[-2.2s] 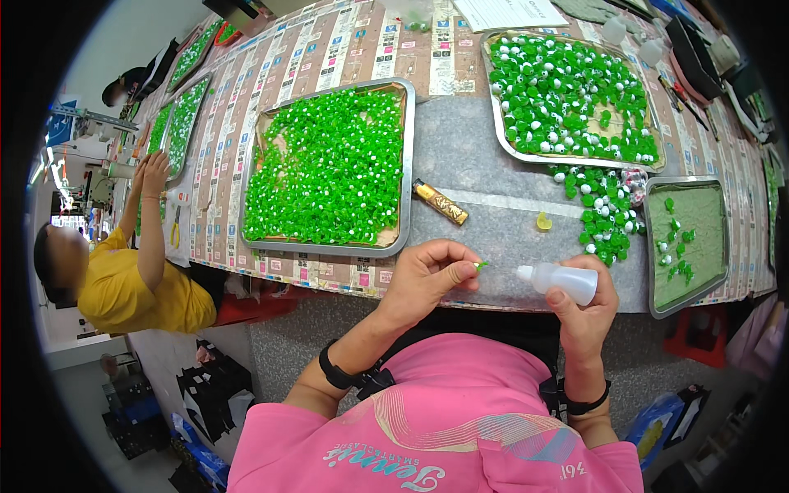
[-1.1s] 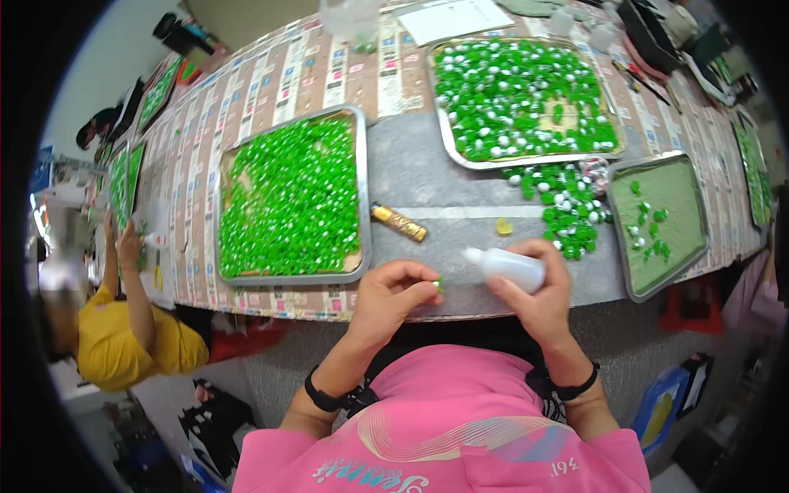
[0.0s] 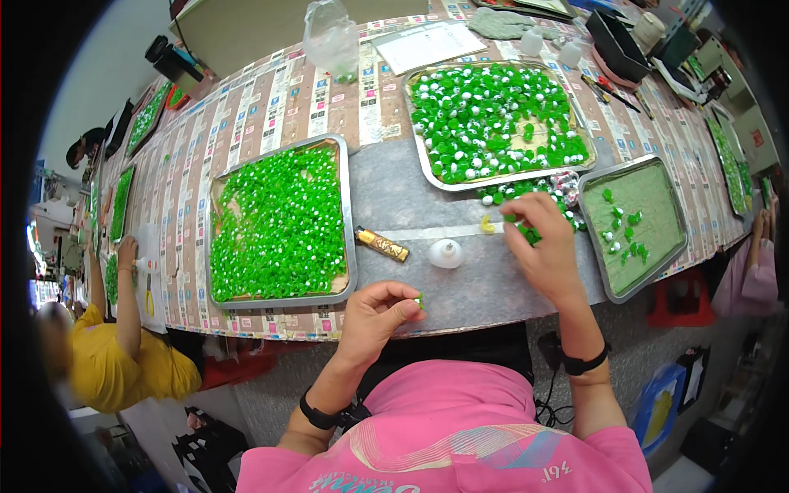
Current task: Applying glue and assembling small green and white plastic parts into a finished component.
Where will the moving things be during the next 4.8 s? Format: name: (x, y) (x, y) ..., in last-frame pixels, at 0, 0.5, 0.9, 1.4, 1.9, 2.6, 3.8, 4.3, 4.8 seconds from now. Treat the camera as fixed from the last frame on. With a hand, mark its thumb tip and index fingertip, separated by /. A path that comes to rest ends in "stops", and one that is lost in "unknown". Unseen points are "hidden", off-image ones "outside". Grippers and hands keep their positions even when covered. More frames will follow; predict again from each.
small green plastic part: (419, 301) (440, 306) (446, 307) (447, 308) (448, 312) (455, 315) (445, 323) (444, 319) (448, 316)
round green and white plastic piece: (509, 219) (463, 308) (458, 304) (455, 307) (453, 314) (459, 311) (450, 322) (444, 312) (445, 307)
left hand: (414, 305)/(414, 296) (434, 312)/(435, 301) (436, 311)/(439, 300) (438, 313)/(443, 302) (443, 317)/(442, 313) (448, 322)/(448, 311) (445, 330)/(440, 306) (444, 327)/(453, 304) (441, 317)/(453, 297)
right hand: (515, 227)/(508, 214) (471, 313)/(463, 299) (462, 313)/(457, 296) (460, 315)/(459, 301) (460, 320)/(459, 312) (465, 319)/(465, 303) (459, 324)/(453, 313) (451, 311)/(461, 296) (454, 309)/(452, 286)

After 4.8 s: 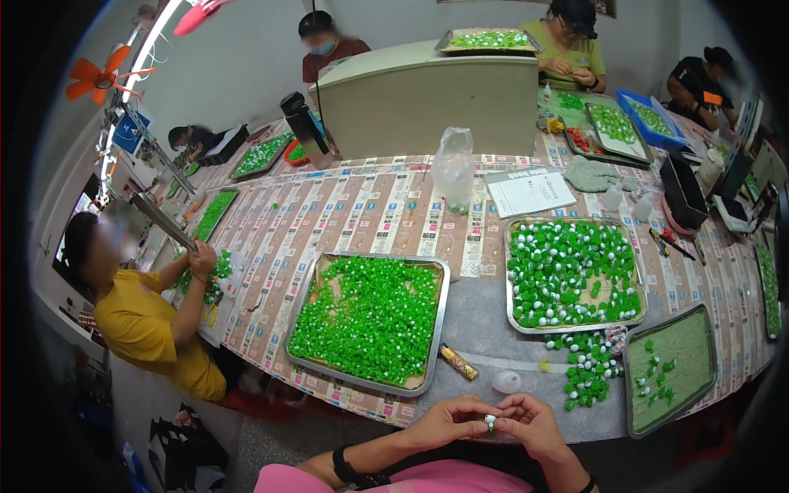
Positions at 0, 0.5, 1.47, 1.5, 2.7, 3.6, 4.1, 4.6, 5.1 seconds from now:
small green plastic part: (491, 428) (492, 425) (493, 446) (494, 446) (494, 440) (485, 439) (485, 434) stops
round green and white plastic piece: (491, 420) (491, 418) (490, 439) (491, 439) (488, 439) (481, 439) (480, 433) stops
left hand: (485, 427)/(500, 414) (488, 425)/(500, 410) (487, 448)/(500, 433) (488, 449)/(502, 433) (486, 446)/(495, 431) (481, 442)/(488, 433) (480, 436)/(487, 426) stops
right hand: (498, 423)/(501, 406) (499, 421)/(503, 404) (504, 443)/(508, 422) (505, 443)/(509, 422) (498, 444)/(507, 422) (491, 440)/(496, 426) (492, 431)/(494, 421) (491, 431)/(490, 424) (491, 431)/(489, 424)

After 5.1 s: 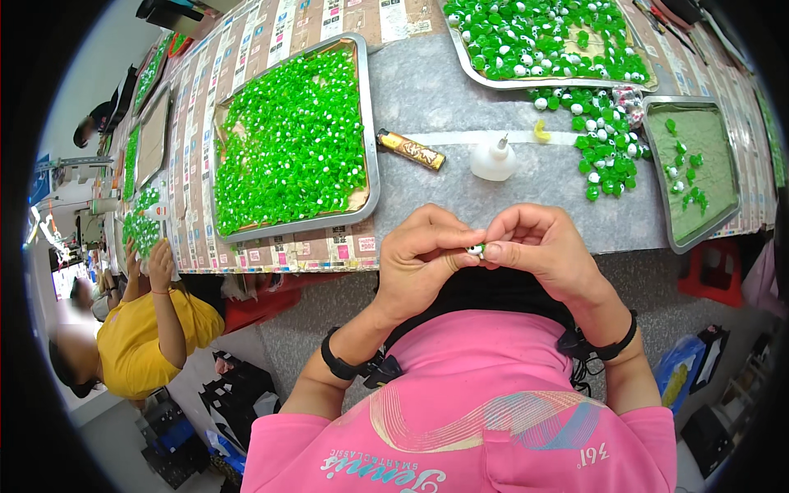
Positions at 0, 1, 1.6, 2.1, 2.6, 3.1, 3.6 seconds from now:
left hand: (478, 260)/(480, 237) (477, 257)/(482, 235) (472, 261)/(473, 238) (472, 264)/(472, 244) (486, 264)/(481, 240) (488, 271)/(487, 240) (493, 266)/(486, 243)
right hand: (492, 248)/(486, 238) (494, 242)/(484, 234) (492, 252)/(485, 241) (490, 258)/(482, 247) (501, 252)/(488, 240) (504, 252)/(490, 240) (502, 261)/(489, 248)

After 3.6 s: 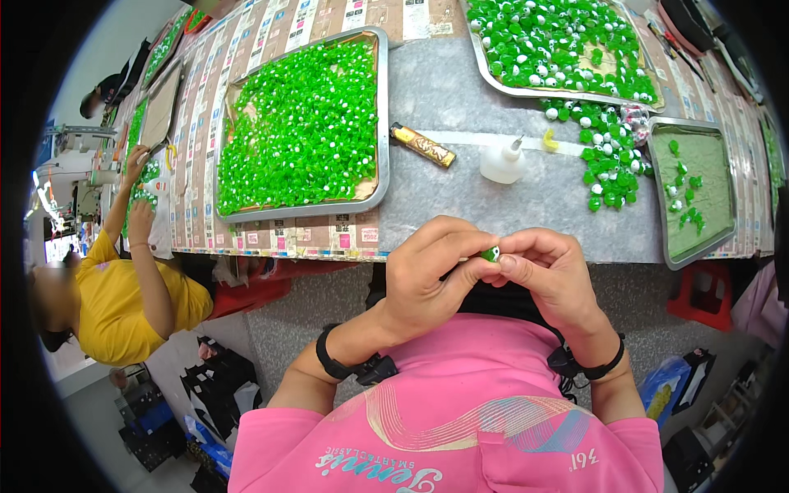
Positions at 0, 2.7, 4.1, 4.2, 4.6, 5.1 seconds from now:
left hand: (495, 265)/(490, 242) (423, 290)/(428, 278) (424, 236)/(429, 233) (418, 233)/(424, 230) (403, 227)/(409, 223) (415, 228)/(424, 223)

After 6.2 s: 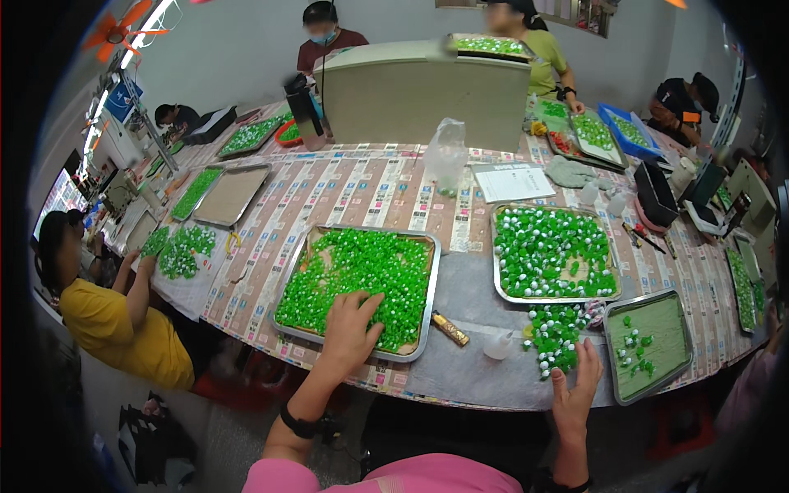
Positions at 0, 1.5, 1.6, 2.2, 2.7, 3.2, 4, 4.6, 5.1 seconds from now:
translucent white glue bottle: (498, 346) (498, 346) (498, 346) (502, 352) (539, 396) (534, 400) (538, 397) (534, 395) (533, 382)
small green plastic part: hidden (413, 334) (412, 342) (455, 371) (473, 381) stops
left hand: (378, 325)/(379, 298) (399, 337)/(404, 325) (406, 342)/(411, 329) (451, 376)/(459, 363) (468, 387)/(473, 377) stops
right hand: (555, 369)/(580, 346) (503, 382)/(522, 348) (503, 381)/(522, 347) (494, 367)/(504, 334) (519, 409)/(543, 386) (516, 412)/(539, 393) (520, 410)/(542, 393) (517, 408)/(538, 391) (517, 391)/(535, 378)

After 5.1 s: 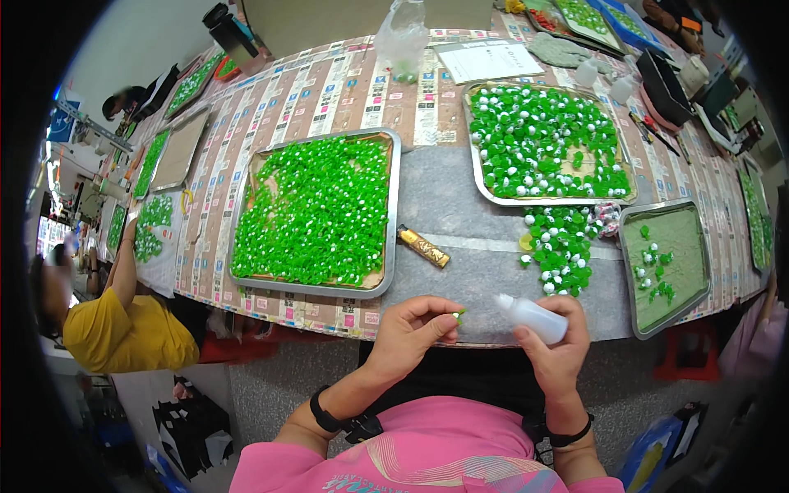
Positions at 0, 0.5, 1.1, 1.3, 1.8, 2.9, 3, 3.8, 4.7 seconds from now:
translucent white glue bottle: (535, 319) (537, 337) (531, 336) (527, 316) (489, 275) stops
small green plastic part: (457, 316) (453, 315) (455, 318) (452, 314) (449, 311) (472, 333) (474, 334) (482, 336) (487, 343)
round green and white plastic piece: hidden hidden hidden hidden hidden (546, 308) (542, 311) (504, 338) (496, 343)
left hand: (452, 319)/(458, 310) (449, 318)/(454, 306) (450, 322)/(457, 311) (445, 318)/(450, 309) (444, 313)/(448, 305) (466, 337)/(472, 325) (467, 338)/(474, 326) (475, 341)/(483, 330) (481, 347)/(490, 336)
right hand: (515, 329)/(538, 310) (516, 347)/(539, 324) (512, 347)/(535, 324) (505, 327)/(527, 303) (516, 296)/(534, 268) (543, 318)/(548, 296) (539, 321)/(543, 300) (506, 347)/(507, 325) (501, 354)/(502, 338)

